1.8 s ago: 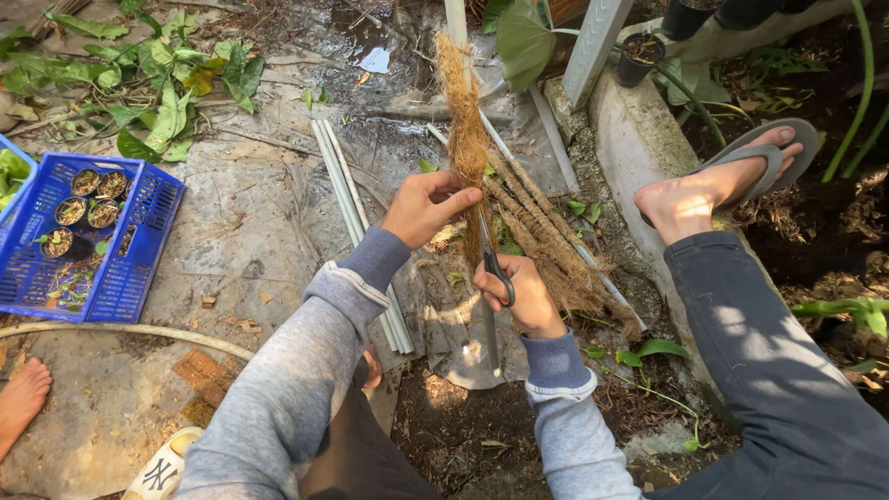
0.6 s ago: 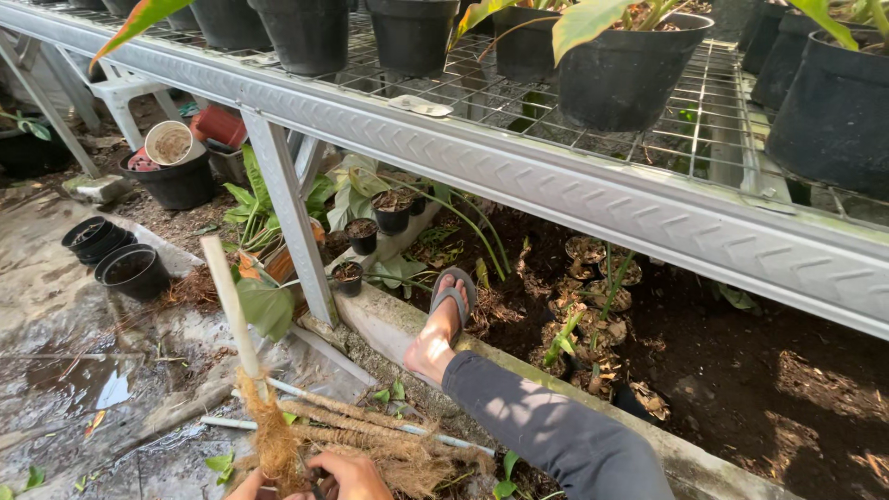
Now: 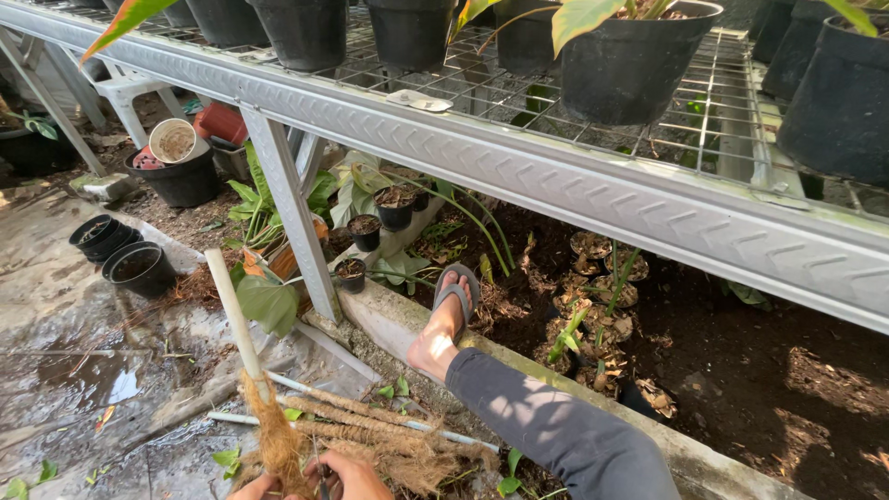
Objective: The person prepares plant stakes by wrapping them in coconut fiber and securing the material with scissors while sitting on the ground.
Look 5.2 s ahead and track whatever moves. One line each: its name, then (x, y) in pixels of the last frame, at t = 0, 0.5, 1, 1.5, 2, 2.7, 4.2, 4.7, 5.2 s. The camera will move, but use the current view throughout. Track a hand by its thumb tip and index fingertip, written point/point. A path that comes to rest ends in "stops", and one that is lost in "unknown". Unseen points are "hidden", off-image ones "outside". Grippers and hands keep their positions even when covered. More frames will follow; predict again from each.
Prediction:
black-handled scissors: (324, 487) (339, 480) (335, 480) outside outside outside hidden (345, 452) (349, 435)
pale plant stake: (281, 444) (287, 444) (296, 469) (250, 455) (261, 454) (260, 455) (251, 438) (282, 434) (313, 436)
loose brown coconut fiber wrap: (279, 444) (286, 441) (292, 446) (236, 429) (247, 427) (246, 432) (242, 421) (280, 418) (308, 412)
left hand: (303, 482)/(293, 460) (299, 494)/(289, 474) (287, 457)/(290, 449) (244, 444)/(231, 443) (258, 448)/(238, 459) (258, 448)/(239, 463) (260, 446)/(244, 437) (291, 427)/(265, 409) (326, 457)/(303, 432)
right hand: (310, 494)/(312, 474) (313, 496)/(317, 465) outside/(308, 475) outside outside outside outside/(328, 499) (319, 481)/(326, 457) (327, 460)/(332, 440)

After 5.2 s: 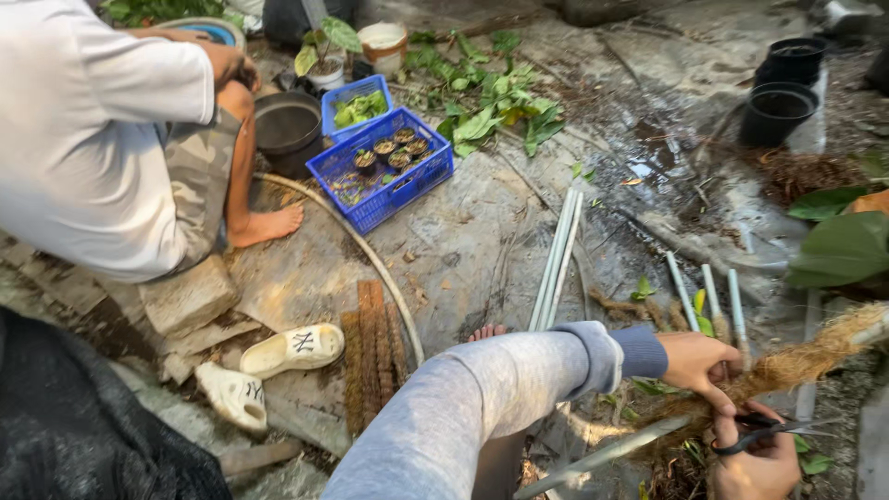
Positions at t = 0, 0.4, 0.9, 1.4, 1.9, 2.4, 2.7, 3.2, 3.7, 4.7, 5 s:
black-handled scissors: (768, 432) (769, 434) (762, 433) (759, 433) (707, 421) (709, 414) (708, 411) (700, 411) (717, 415) stops
pale plant stake: (743, 386) (771, 382) (777, 381) (756, 374) (746, 339) (755, 342) (748, 345) (745, 339) (750, 342) stops
loose brown coconut fiber wrap: (771, 372) (782, 376) (787, 373) (768, 360) (764, 317) (774, 321) (766, 321) (763, 315) (764, 319) (761, 324) (762, 329)
left hand: (731, 412)/(736, 372) (723, 408)/(722, 377) (727, 404)/(724, 380) (752, 388)/(760, 374) (751, 339)/(748, 330) (761, 351)/(737, 339) (758, 356)/(733, 340) (760, 353)/(730, 333) (756, 357)/(737, 337) stops
right hand: (726, 413)/(748, 411) (731, 417)/(754, 407) (746, 421)/(768, 413) (739, 421)/(765, 406) (678, 416)/(683, 410) (705, 426)/(674, 419) (694, 422)/(674, 412) (667, 394)/(694, 417) (716, 428)/(681, 422) (707, 422)/(685, 431) (719, 426)/(689, 429)

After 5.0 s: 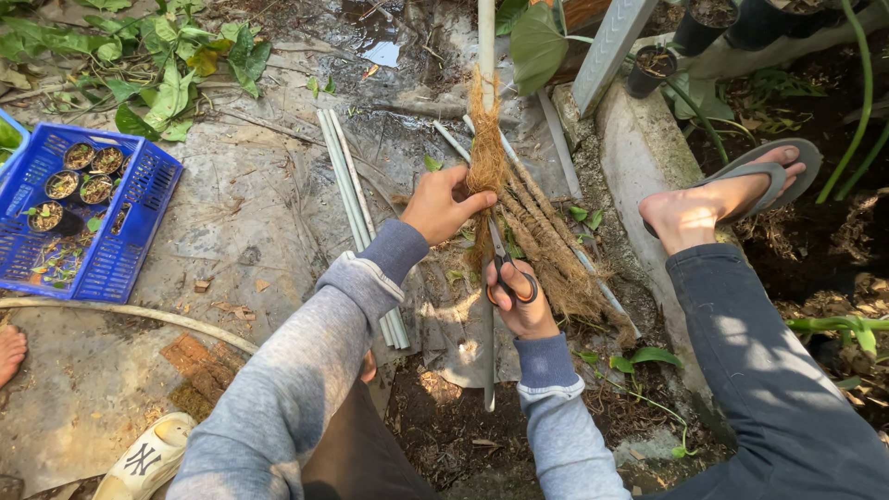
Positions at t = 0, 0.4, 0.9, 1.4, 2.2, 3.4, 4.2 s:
right hand: (503, 265)/(491, 281) (464, 272)/(483, 273) (506, 265)/(489, 279) (483, 269)/(486, 277) (480, 267)/(483, 283) (481, 271)/(490, 279) (508, 268)/(490, 281)

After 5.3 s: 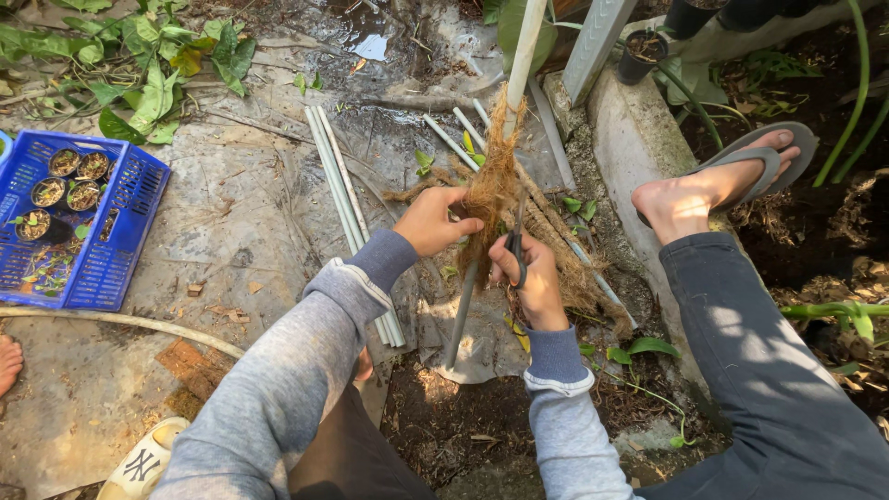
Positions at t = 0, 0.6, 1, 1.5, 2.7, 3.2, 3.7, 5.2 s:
black-handled scissors: (515, 244) (509, 244) (498, 253) (499, 253) (507, 243) (503, 245) (505, 245) (516, 245)
loose brown coconut fiber wrap: (492, 192) (484, 199) (481, 201) (488, 209) (493, 213) (492, 206) (494, 214) (499, 229)
left hand: (479, 226)/(482, 207) (478, 232)/(477, 186) (476, 232)/(474, 184) (486, 220)/(481, 202) (496, 228)/(474, 219) (490, 219)/(487, 196) (494, 217)/(487, 199) (500, 234)/(493, 215)
right hand: (491, 249)/(493, 251) (486, 261)/(489, 255) (472, 271)/(482, 267) (472, 269)/(488, 262) (482, 255)/(492, 257) (480, 262)/(489, 263) (481, 262)/(490, 262) (491, 263)/(501, 265)

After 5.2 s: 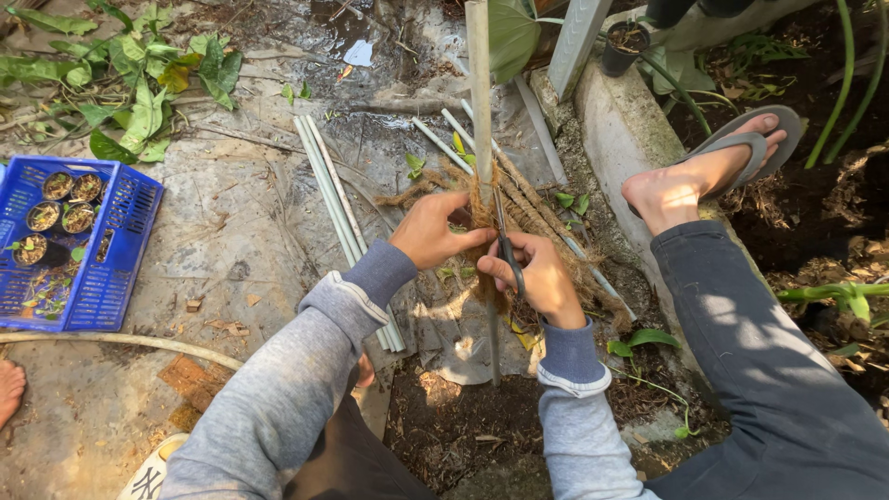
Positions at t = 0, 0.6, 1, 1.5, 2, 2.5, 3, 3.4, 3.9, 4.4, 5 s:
black-handled scissors: (504, 244) (547, 227) (551, 218) (524, 229) (516, 255) (628, 235) (449, 286) (494, 272) (481, 262) (482, 265) (501, 253)
pale plant stake: (485, 201) (483, 200) (488, 201) (471, 204) (395, 168) (306, 167) (337, 174) (452, 201) (460, 220) (382, 223) (350, 224)
loose brown coconut fiber wrap: (485, 229) (486, 246) (488, 253) (476, 267) (491, 267) (558, 281) (575, 278) stops
left hand: (488, 234)/(481, 215) (487, 233)/(480, 214) (478, 222)/(480, 220) (468, 226)/(466, 179) (393, 151)/(401, 150) (270, 128)/(291, 127) (324, 144)/(342, 154) (415, 228)/(419, 230) (474, 309)/(463, 295) (413, 280)/(406, 291) (378, 271)/(373, 286)
right hand: (480, 264)/(491, 265) (502, 234)/(517, 226) (509, 224)/(524, 215) (486, 245)/(498, 233) (499, 264)/(511, 252) (609, 243)/(626, 232) (433, 296)/(439, 277) (472, 277)/(482, 259) (460, 266)/(470, 257) (463, 267)/(472, 255) (479, 262)/(490, 253)

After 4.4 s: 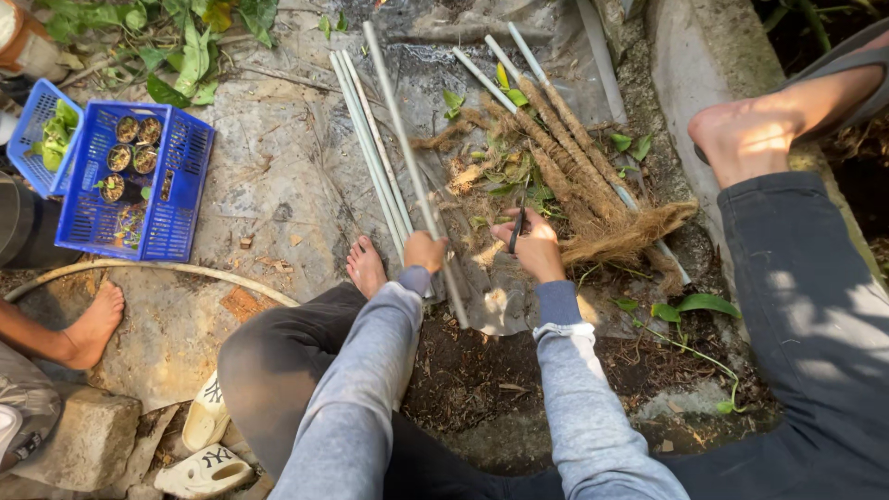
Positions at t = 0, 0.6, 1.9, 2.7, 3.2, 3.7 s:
black-handled scissors: (517, 226) (539, 214) (619, 193) (592, 158) (598, 141) (494, 185)
pale plant stake: (415, 178) (385, 177) (377, 191) stops
stake wrapped in coconut fiber: (594, 154) (594, 154) (578, 154) (540, 56) outside (440, 59)
left hand: (447, 237)/(439, 248) (414, 225)/(409, 241) (465, 200)/(466, 189) unknown
right hand: (496, 229)/(507, 215) (514, 223)/(528, 213) (613, 203)/(626, 183) (569, 164)/(578, 144) (559, 150)/(571, 126) (455, 210)/(460, 184)

